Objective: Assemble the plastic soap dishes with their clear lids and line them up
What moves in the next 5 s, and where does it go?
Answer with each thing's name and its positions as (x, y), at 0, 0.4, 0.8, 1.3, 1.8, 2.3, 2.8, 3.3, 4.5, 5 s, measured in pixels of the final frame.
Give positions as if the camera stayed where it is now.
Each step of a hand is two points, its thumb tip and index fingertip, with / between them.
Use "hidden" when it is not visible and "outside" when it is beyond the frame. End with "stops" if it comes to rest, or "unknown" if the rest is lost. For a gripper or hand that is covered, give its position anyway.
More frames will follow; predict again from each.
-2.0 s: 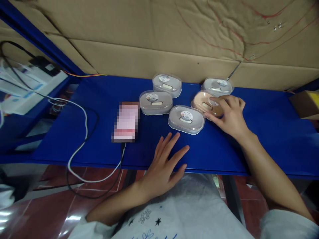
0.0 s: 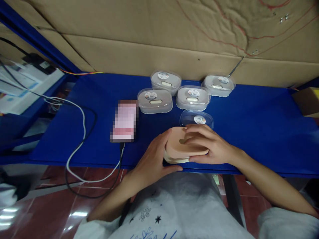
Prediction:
peach slotted soap dish shell: (184, 143) (181, 133) (182, 129) (192, 118) (173, 137) (172, 137) (172, 136) (176, 130) stops
cream soap dish base: (177, 159) (180, 173) (179, 157) (159, 134) (173, 137) (173, 137) (172, 136) (176, 130) stops
smartphone with pink timer screen: (125, 121) (125, 121) (125, 121) (125, 121) (125, 121) (125, 121) (125, 121) (125, 121) (109, 110) (102, 117)
left hand: (180, 166)/(172, 130) (166, 192)/(175, 155) (171, 160)/(170, 133) (139, 134)/(141, 122) (154, 132)/(163, 125) (155, 134)/(161, 124) (152, 130)/(163, 125) (159, 155)/(116, 125) (123, 110)/(106, 97) (139, 113)/(126, 103)
right hand: (189, 161)/(183, 142) (187, 153)/(180, 132) (198, 165)/(184, 134) (200, 130)/(196, 125) (188, 152)/(177, 142) (190, 150)/(177, 143) (187, 150)/(176, 141) (190, 142)/(180, 135) stops

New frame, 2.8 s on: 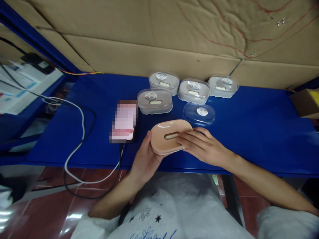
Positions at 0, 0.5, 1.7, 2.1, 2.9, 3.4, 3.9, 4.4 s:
peach slotted soap dish shell: (171, 136) (175, 130) stops
cream soap dish base: (171, 136) (175, 130) stops
smartphone with pink timer screen: (124, 121) (124, 121) (109, 111) (102, 117) stops
left hand: (152, 130)/(163, 125) (159, 155)/(117, 125) (123, 110)/(105, 97) (139, 114)/(126, 103) (141, 113)/(131, 107) (122, 119)/(119, 108) (116, 148)/(116, 130) (129, 146)/(127, 129)
right hand: (186, 150)/(176, 141) (190, 142)/(180, 136) (188, 142)/(181, 137) stops

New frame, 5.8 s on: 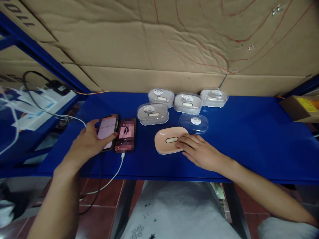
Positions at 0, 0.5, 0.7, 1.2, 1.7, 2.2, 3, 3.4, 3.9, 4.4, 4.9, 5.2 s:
peach slotted soap dish shell: (171, 141) (171, 141) (171, 141) (171, 141) (171, 141) (171, 141) (172, 145) (172, 144) (175, 147) stops
clear lid with sticker: (193, 123) (193, 123) (193, 123) (193, 123) (193, 123) (193, 123) (175, 138) (173, 141) (176, 142) (175, 144) (174, 144) (175, 147)
smartphone with pink timer screen: (107, 130) (123, 127) (125, 127) (128, 128) (130, 125) (124, 129) stops
left hand: (116, 132)/(98, 121) (130, 132)/(112, 116) (134, 130)/(114, 116) (138, 132)/(119, 117) (141, 125)/(124, 114) (148, 135)/(140, 117) (171, 158)/(155, 128) (172, 159)/(160, 130) (173, 161)/(163, 132) (172, 162)/(165, 134) (171, 160)/(165, 133) (172, 165)/(164, 133)
right hand: (183, 152)/(176, 145) (183, 153)/(175, 145) (184, 153)/(176, 145) (184, 153)/(176, 146) (184, 153)/(176, 146) (186, 152)/(175, 148) (190, 146)/(180, 134) (183, 156)/(173, 144) (185, 159)/(179, 143) (184, 162)/(176, 149) (182, 159)/(170, 150) (181, 165)/(170, 154)

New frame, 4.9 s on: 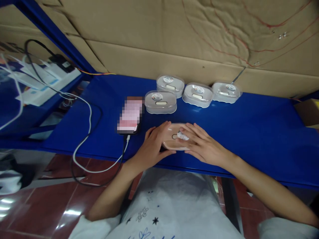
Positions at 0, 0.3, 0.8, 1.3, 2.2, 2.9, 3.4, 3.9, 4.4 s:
grey slotted soap dish shell: (198, 96) (198, 96) (198, 96) (198, 96) (198, 96) (194, 95) (204, 135) (193, 155) (192, 153)
clear lid with sticker: (198, 92) (198, 92) (198, 92) (198, 92) (198, 92) (195, 90) (206, 132) (206, 135) (199, 113)
peach slotted soap dish shell: (178, 137) (178, 139) (178, 140) (180, 144) (179, 140) (170, 122) (168, 121) stops
clear lid with sticker: (180, 135) (181, 138) (181, 138) (182, 143) (183, 143) (172, 119) (169, 118) stops
left hand: (175, 151)/(172, 122) (175, 155)/(171, 123) (177, 155)/(174, 124) (177, 161)/(175, 129) (170, 147)/(166, 127) (172, 145)/(176, 129) (174, 146)/(174, 129) (183, 168)/(184, 136) (183, 169)/(183, 136)
right hand: (187, 151)/(176, 140) (185, 157)/(176, 144) (185, 156)/(176, 142) (185, 164)/(178, 139) (189, 164)/(190, 125) (194, 113)/(193, 91) (207, 148)/(211, 134) (213, 148)/(210, 133) (204, 129)/(201, 117)

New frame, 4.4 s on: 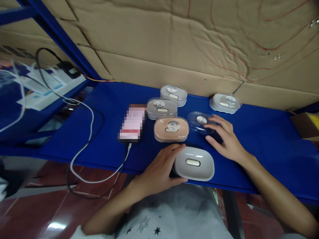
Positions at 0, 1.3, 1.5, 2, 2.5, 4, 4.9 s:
grey slotted soap dish shell: (194, 164) (202, 135) (205, 135) (204, 134) (191, 157) (191, 157) (194, 161)
clear lid with sticker: (201, 123) (203, 114) (203, 114) (203, 114) (203, 114) (192, 154) (195, 156)
cream soap dish base: (193, 162) (189, 170) (189, 163) (194, 168) (191, 156) hidden (194, 160)
left hand: (184, 180)/(185, 146) (179, 182)/(188, 155) (187, 181)/(184, 152) (184, 166)/(184, 147) (177, 150)/(180, 140) (176, 148)/(179, 140) (176, 155)/(179, 143)
right hand: (206, 139)/(203, 127) (203, 157)/(198, 136) (200, 193)/(189, 158) (205, 147)/(203, 127) (195, 176)/(187, 152) (193, 174)/(187, 149) (195, 182)/(193, 146)

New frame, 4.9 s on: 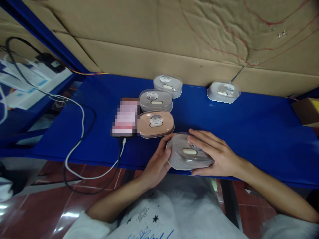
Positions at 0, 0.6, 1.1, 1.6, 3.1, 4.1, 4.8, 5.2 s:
grey slotted soap dish shell: (189, 153) (191, 177) (187, 158) (187, 153) (192, 164) (197, 90) stops
clear lid with sticker: (190, 148) (193, 165) (187, 147) (186, 145) (191, 152) (198, 85) stops
cream soap dish base: (190, 152) (192, 171) (188, 166) (188, 161) (191, 159) hidden hidden hidden
peach slotted soap dish shell: (156, 125) (156, 125) (156, 125) (156, 125) (156, 125) (197, 116) (196, 107) (196, 107)
clear lid with sticker: (156, 121) (156, 121) (156, 121) (156, 121) (156, 121) (199, 112) (198, 103) (198, 103)
grey soap dish with clear lid: (223, 92) (223, 92) (223, 92) (223, 92) (223, 92) (231, 91) (215, 140) (196, 128)
left hand: (170, 148)/(175, 136) (178, 180)/(182, 161) (176, 163)/(171, 141) (179, 165)/(172, 139) (177, 169)/(177, 151) (191, 123)/(200, 117) (139, 120)/(120, 103) (132, 124)/(116, 109)
right hand: (192, 173)/(188, 138) (211, 199)/(189, 152) (200, 168)/(193, 138) (197, 166)/(198, 133) (198, 161)/(196, 134) (214, 95)/(204, 85) (213, 150)/(209, 132) (192, 138)/(189, 119)

